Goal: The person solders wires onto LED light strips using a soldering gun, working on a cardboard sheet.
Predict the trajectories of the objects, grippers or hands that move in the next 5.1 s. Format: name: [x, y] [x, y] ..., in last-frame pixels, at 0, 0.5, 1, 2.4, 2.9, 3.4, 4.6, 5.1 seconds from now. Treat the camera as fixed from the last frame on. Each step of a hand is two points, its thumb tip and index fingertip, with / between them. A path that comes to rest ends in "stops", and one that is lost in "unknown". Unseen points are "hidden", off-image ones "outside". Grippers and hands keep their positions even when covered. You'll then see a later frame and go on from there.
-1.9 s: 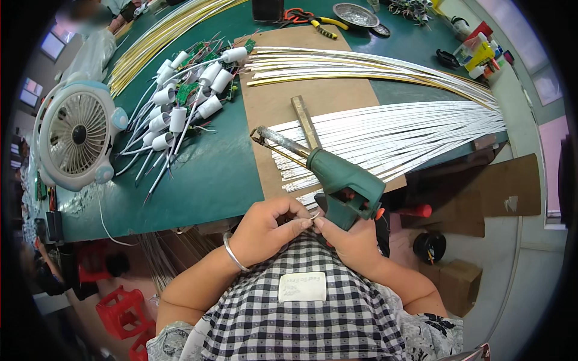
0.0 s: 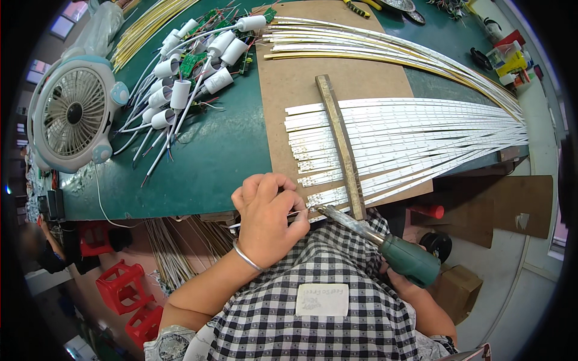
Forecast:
green soldering gun: [400, 255] [396, 255] [395, 259] [401, 258] [400, 258] [401, 259] [429, 232] [429, 229]
right hand: [380, 270]/[385, 257] [380, 267]/[381, 260] [382, 269]/[381, 264] [383, 272]/[388, 257] [387, 266]/[386, 263] [383, 269]/[385, 260] [412, 250]/[411, 225] [411, 243]/[416, 219]

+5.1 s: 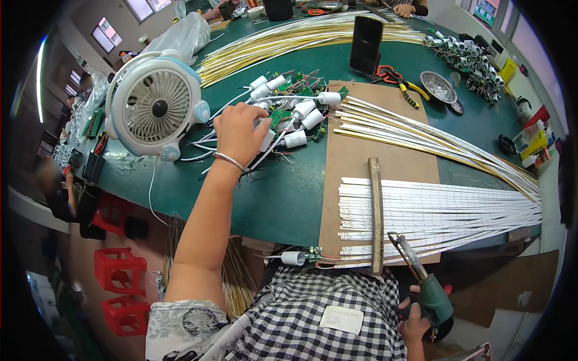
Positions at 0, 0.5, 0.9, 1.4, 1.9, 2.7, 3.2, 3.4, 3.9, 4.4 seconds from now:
green soldering gun: [431, 293] [430, 292] [433, 292] [432, 297] [422, 296] [413, 305] [411, 307] [407, 310] [401, 312] [397, 310]
white end cap with driver board and cable: [266, 139] [264, 141] [269, 194] [259, 190] [274, 226] [279, 225] [283, 225] stops
left hand: [268, 122]/[264, 119] [272, 141]/[265, 134] [270, 198]/[274, 182] [306, 198]/[307, 187] [320, 247]/[322, 243] [322, 252]/[330, 248] [329, 253]/[329, 251] stops
right hand: [413, 303]/[422, 284] [413, 303]/[419, 286] [416, 303]/[424, 283] [414, 307]/[419, 286] [403, 305]/[404, 288] [394, 314]/[399, 296] [388, 316]/[397, 305] [383, 318]/[392, 305] [384, 318]/[385, 313] [377, 319]/[384, 307]

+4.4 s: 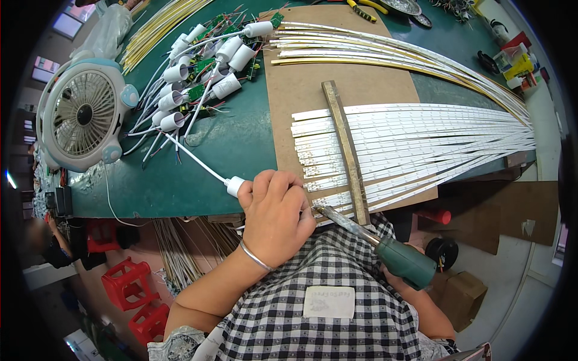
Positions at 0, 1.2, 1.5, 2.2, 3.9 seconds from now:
green soldering gun: [397, 257] [395, 260] [405, 264] [403, 263] [412, 257]

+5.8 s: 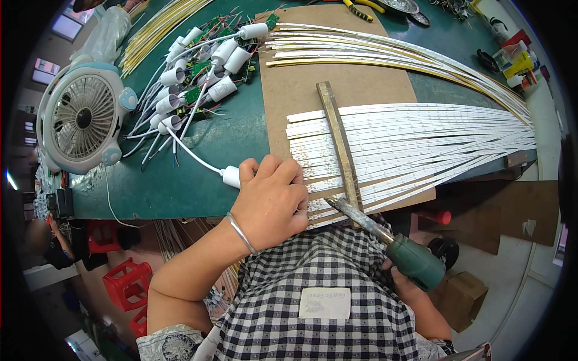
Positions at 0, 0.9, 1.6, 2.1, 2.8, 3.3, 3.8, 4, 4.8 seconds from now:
green soldering gun: [407, 256] [417, 248] [424, 249] [425, 245] [415, 254] [411, 253] [403, 259] [399, 258] [398, 256]
white end cap with driver board and cable: [234, 177] [233, 201] [232, 212] stops
white end cap with driver board and cable: [167, 104] [167, 104] [181, 99] [249, 166] [254, 174] stops
left hand: [298, 209]/[295, 208] [284, 241]/[283, 223] [201, 80]/[198, 78] [282, 210]/[286, 203] [299, 217]/[303, 211] stops
right hand: [382, 271]/[395, 246] [395, 260]/[394, 238] [402, 260]/[402, 236] [403, 260]/[403, 235] [396, 268]/[394, 243] [386, 270]/[397, 248] [379, 274]/[386, 259] stops

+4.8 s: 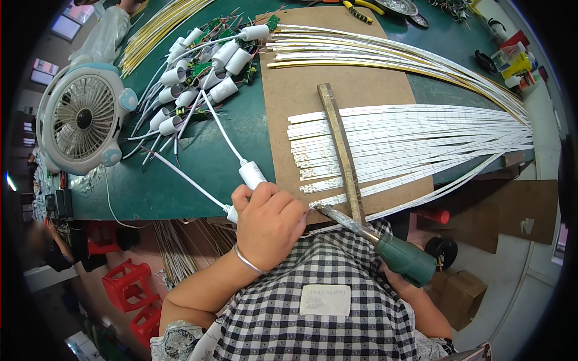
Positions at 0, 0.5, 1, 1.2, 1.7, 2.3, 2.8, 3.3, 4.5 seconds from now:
green soldering gun: [397, 255] [395, 258] [393, 259] [393, 259] [404, 259] [402, 257] [402, 255] [403, 255] [431, 235]
right hand: [379, 270]/[384, 256] [378, 271]/[383, 259] [377, 273]/[383, 260] [379, 272]/[384, 260] [385, 270]/[388, 260] [385, 270]/[386, 260] [386, 269]/[388, 259] [386, 267]/[388, 257] [408, 256]/[405, 231]

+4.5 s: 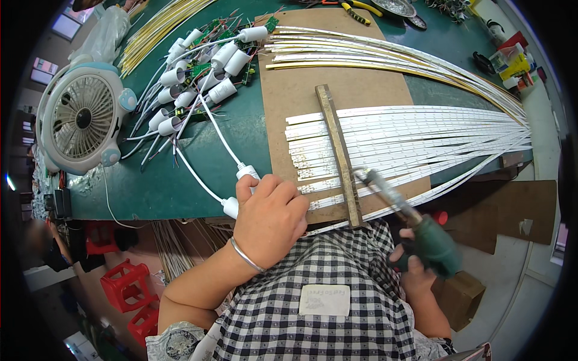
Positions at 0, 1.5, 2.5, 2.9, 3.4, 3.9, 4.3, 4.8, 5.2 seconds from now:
green soldering gun: [430, 238] [418, 190] [406, 179] [412, 184] [449, 214] [452, 173] [447, 151] [447, 152] [451, 164]
white end cap with driver board and cable: hidden [260, 227] [250, 222] [250, 218] [251, 232] hidden hidden hidden hidden
white end cap with driver board and cable: [248, 176] [250, 180] [250, 180] [250, 180] [250, 180] [250, 180] [250, 180] [242, 222] [253, 234]
bunch of white LED strips: [399, 143] [399, 143] [399, 143] [399, 143] [399, 143] [389, 165] [383, 153] [389, 150] [396, 155]
brown cardboard sheet: [342, 97] [342, 97] [342, 97] [342, 97] [342, 97] [336, 120] [335, 109] stops
left hand: [296, 213]/[300, 210] [309, 252]/[307, 228] [286, 215]/[299, 213] [279, 217]/[295, 218] [279, 245]/[284, 247] [320, 238]/[319, 186] [321, 223]/[320, 167] [247, 234]/[248, 205] [265, 261]/[270, 231]
right hand: [407, 259]/[405, 234] [423, 210]/[400, 193] [405, 206]/[385, 188] [405, 213]/[392, 184] [437, 240]/[428, 204] [452, 194]/[433, 171] [448, 173]/[427, 155] [446, 171]/[427, 149] [452, 181]/[435, 159]

